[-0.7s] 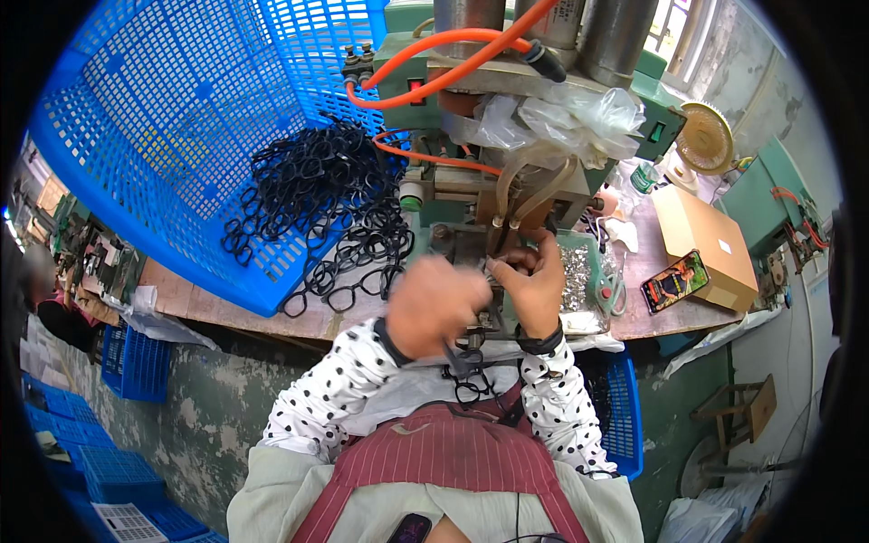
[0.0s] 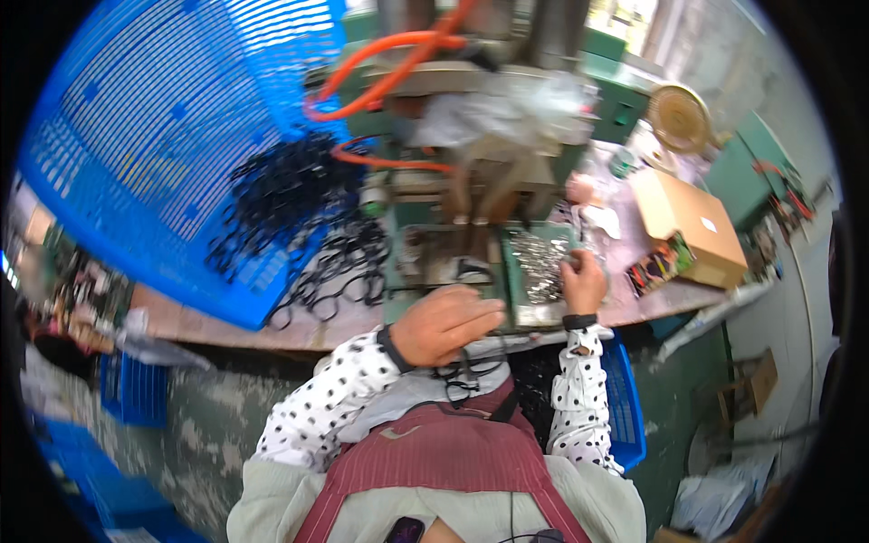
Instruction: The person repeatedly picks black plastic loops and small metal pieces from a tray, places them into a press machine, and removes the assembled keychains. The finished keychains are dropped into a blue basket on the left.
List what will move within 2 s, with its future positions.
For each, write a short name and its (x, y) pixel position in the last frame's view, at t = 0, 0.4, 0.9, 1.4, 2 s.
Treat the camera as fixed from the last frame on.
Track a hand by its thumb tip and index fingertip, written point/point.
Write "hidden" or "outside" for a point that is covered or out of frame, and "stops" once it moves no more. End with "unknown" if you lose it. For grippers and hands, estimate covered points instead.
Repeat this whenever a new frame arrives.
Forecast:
left hand: (464, 336)/(499, 316) (460, 334)/(485, 316) (459, 336)/(482, 317) (329, 280)/(327, 271) (300, 227)/(297, 235)
right hand: (560, 262)/(568, 248) (661, 258)/(695, 240) (590, 260)/(594, 250) (552, 265)/(555, 263) (547, 266)/(548, 263)

